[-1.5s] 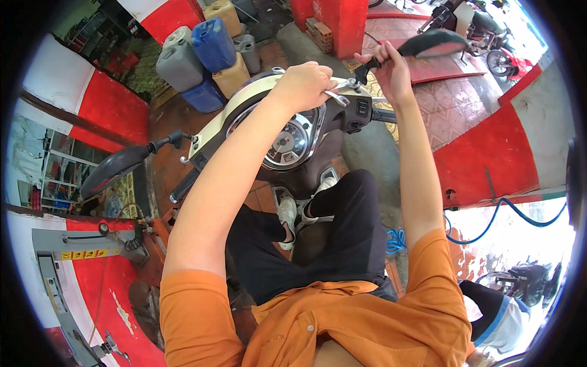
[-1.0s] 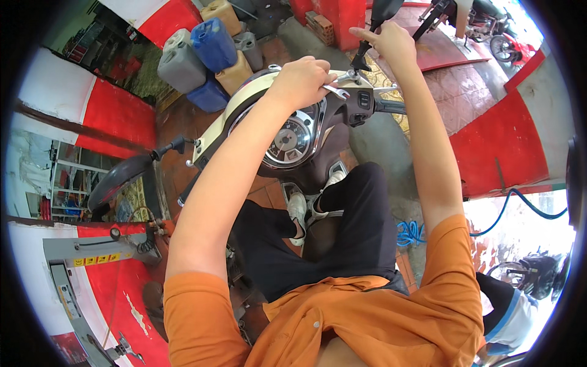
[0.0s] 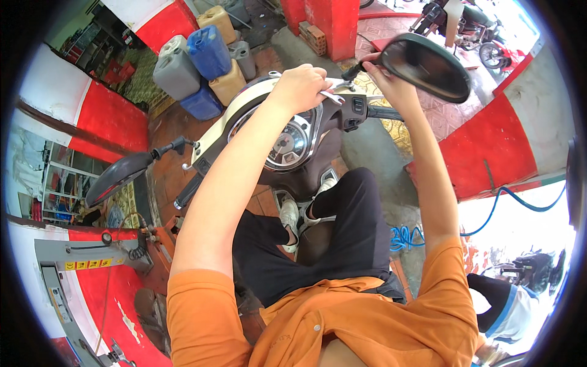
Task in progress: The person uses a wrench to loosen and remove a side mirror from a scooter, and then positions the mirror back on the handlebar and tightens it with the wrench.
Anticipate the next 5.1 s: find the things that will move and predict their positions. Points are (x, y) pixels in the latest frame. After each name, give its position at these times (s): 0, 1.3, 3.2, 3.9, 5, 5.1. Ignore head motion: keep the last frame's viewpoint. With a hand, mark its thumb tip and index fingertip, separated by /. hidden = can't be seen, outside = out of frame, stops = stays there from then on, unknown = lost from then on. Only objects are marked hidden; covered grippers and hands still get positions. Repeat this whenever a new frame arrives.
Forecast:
black side mirror: (425, 68) (321, 8) (387, 23) (369, 19) (417, 68) (421, 66)
right hand: (366, 65)/(365, 61) (338, 37)/(342, 39) (363, 40)/(365, 45) (356, 36)/(355, 42) (362, 42)/(356, 54) (364, 41)/(359, 56)

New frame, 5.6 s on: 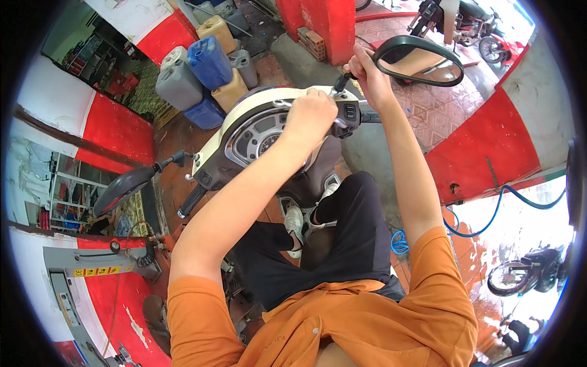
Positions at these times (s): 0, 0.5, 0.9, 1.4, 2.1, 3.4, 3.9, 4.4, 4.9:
black side mirror: (417, 61) (420, 60) (412, 65) (413, 67) (387, 68) (384, 47) (381, 45) (389, 46) (388, 48)
larger silver wrench: (298, 95) (267, 101) (323, 101) (317, 96) (318, 88) (316, 88) (319, 93) (316, 89) (314, 88)
smaller silver wrench: (296, 113) (267, 124) (323, 111) (322, 101) (324, 93) (323, 94) (325, 98) (322, 94) (321, 91)
left hand: (320, 111)/(321, 105) (259, 121)/(263, 101) (315, 113)/(316, 101) (321, 103)/(315, 99) (315, 94)/(324, 86) (315, 96)/(323, 88) (314, 98)/(323, 89) (315, 96)/(320, 88) (316, 93)/(324, 86)
right hand: (357, 46)/(359, 65) (357, 46)/(362, 64) (356, 45)/(352, 66) (351, 48)/(352, 64) (334, 49)/(337, 65) (377, 66)/(370, 54) (368, 75)/(351, 69) (363, 69)/(350, 76) (352, 94)/(360, 92)

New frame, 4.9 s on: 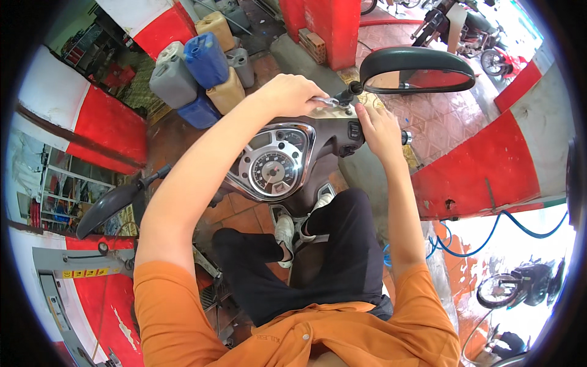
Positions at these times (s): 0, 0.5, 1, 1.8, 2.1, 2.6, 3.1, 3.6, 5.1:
larger silver wrench: (317, 99) (322, 98) (322, 99) (326, 150) (334, 198) (357, 221) (309, 134) (321, 101) (328, 100)
smaller silver wrench: (325, 103) (328, 103) (329, 103) (324, 160) (334, 209) (362, 239) (338, 285) (333, 278) (383, 111)
left hand: (319, 105)/(328, 98) (320, 103)/(331, 97) (317, 102)/(330, 95) (312, 163)/(300, 158) (324, 218)/(320, 204) (349, 241)/(354, 225) (303, 144)/(305, 129) (317, 106)/(312, 103) (325, 104)/(325, 98)
right hand: (358, 109)/(366, 107) (362, 120)/(364, 126) (364, 122)/(365, 128) (312, 174)/(314, 164) (340, 201)/(329, 204) (380, 234)/(357, 233) (358, 252)/(345, 260) (335, 264)/(324, 274) (391, 121)/(384, 103)

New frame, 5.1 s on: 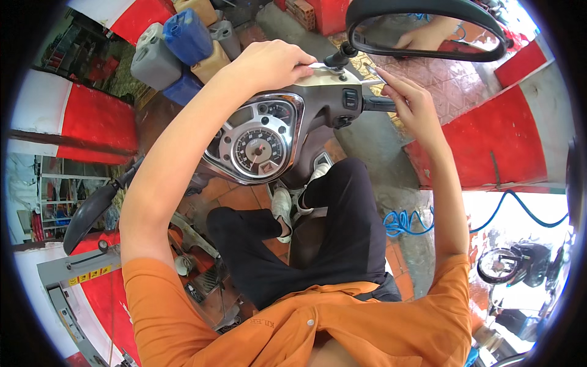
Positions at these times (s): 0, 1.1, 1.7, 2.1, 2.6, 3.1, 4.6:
black side mirror: (426, 28) (426, 28) (426, 28) (426, 28) (439, 44) (446, 39) (425, 10)
larger silver wrench: (314, 66) (307, 67) (304, 67) (298, 63) (300, 65) (303, 64) (293, 62)
smaller silver wrench: (379, 76) (370, 76) (366, 73) (366, 72) (363, 68) hidden (350, 38)
left hand: (310, 71)/(311, 65) (312, 71)/(317, 64) (310, 72)/(296, 62) (308, 69)/(270, 69) (308, 71)/(274, 71) (308, 68)/(276, 69) (297, 69)/(266, 71)
right hand: (389, 88)/(381, 68) (376, 86)/(377, 71) (380, 80)/(380, 72) (377, 76)/(381, 75) (375, 67)/(388, 71) (366, 40)/(378, 42) (332, 17)/(347, 23)

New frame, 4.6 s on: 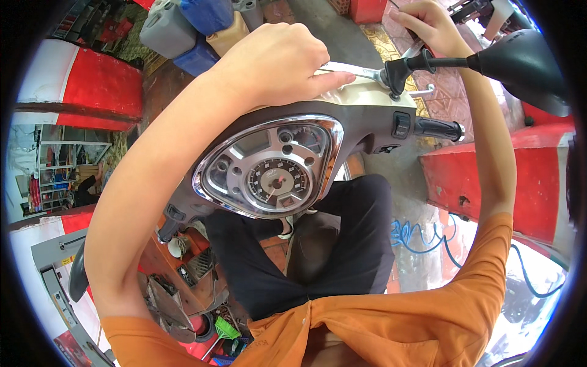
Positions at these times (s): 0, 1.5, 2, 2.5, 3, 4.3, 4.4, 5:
black side mirror: (525, 69) (525, 69) (524, 57) (539, 89) (539, 96) stops
larger silver wrench: (341, 68) (220, 137) (240, 291) (255, 279) (253, 281) (193, 273) (189, 272) (155, 254)
smaller silver wrench: (413, 50) (453, 223) (462, 210) (472, 194) (483, 174) (241, 181) (230, 159) (220, 105)
left hand: (346, 79)/(301, 72) (216, 195)/(204, 208) (238, 299)/(252, 309) (252, 290)/(261, 300) (253, 290)/(263, 299) (198, 278)/(210, 283) (194, 278)/(206, 283) (157, 259)/(169, 266)
right hand: (397, 17)/(412, 29) (448, 226)/(430, 234) (536, 62)/(502, 25) (541, 77)/(515, 65) (495, 165)/(480, 148) (238, 189)/(245, 176) (229, 173)/(239, 160) (218, 124)/(233, 113)

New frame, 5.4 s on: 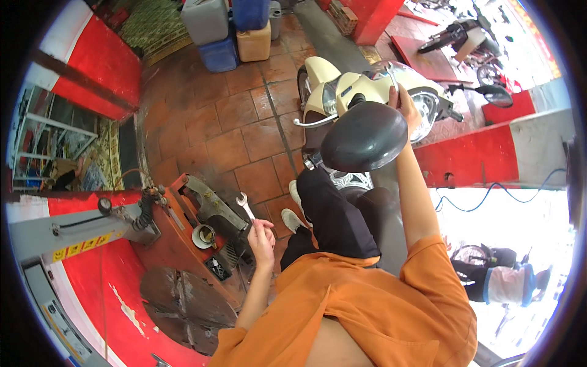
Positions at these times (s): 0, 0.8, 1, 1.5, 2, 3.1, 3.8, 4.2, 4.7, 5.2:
larger silver wrench: (250, 214) (235, 101) (271, 69) (283, 55) (339, 51) (439, 140) (450, 132) (432, 99) (359, 90) (360, 98)
smaller silver wrench: (394, 83) (394, 94) (404, 113) (323, 232) (284, 199) (242, 170) (284, 165) (306, 140) (325, 124) (325, 124)
left hand: (255, 220)/(270, 227) (227, 104)/(243, 124) (265, 75)/(269, 95) (274, 57)/(269, 77) (334, 48)/(322, 66) (432, 131)/(435, 130) (445, 125)/(440, 123) (425, 94)/(421, 87) (355, 83)/(359, 76) (355, 91)/(360, 82)
right hand: (394, 88)/(397, 84) (394, 96)/(398, 94) (405, 118)/(405, 115) (324, 232)/(317, 220) (289, 198)/(290, 202) (243, 166)/(246, 160) (279, 156)/(279, 165) (298, 133)/(302, 144) (317, 119)/(322, 129) (317, 119)/(323, 129)

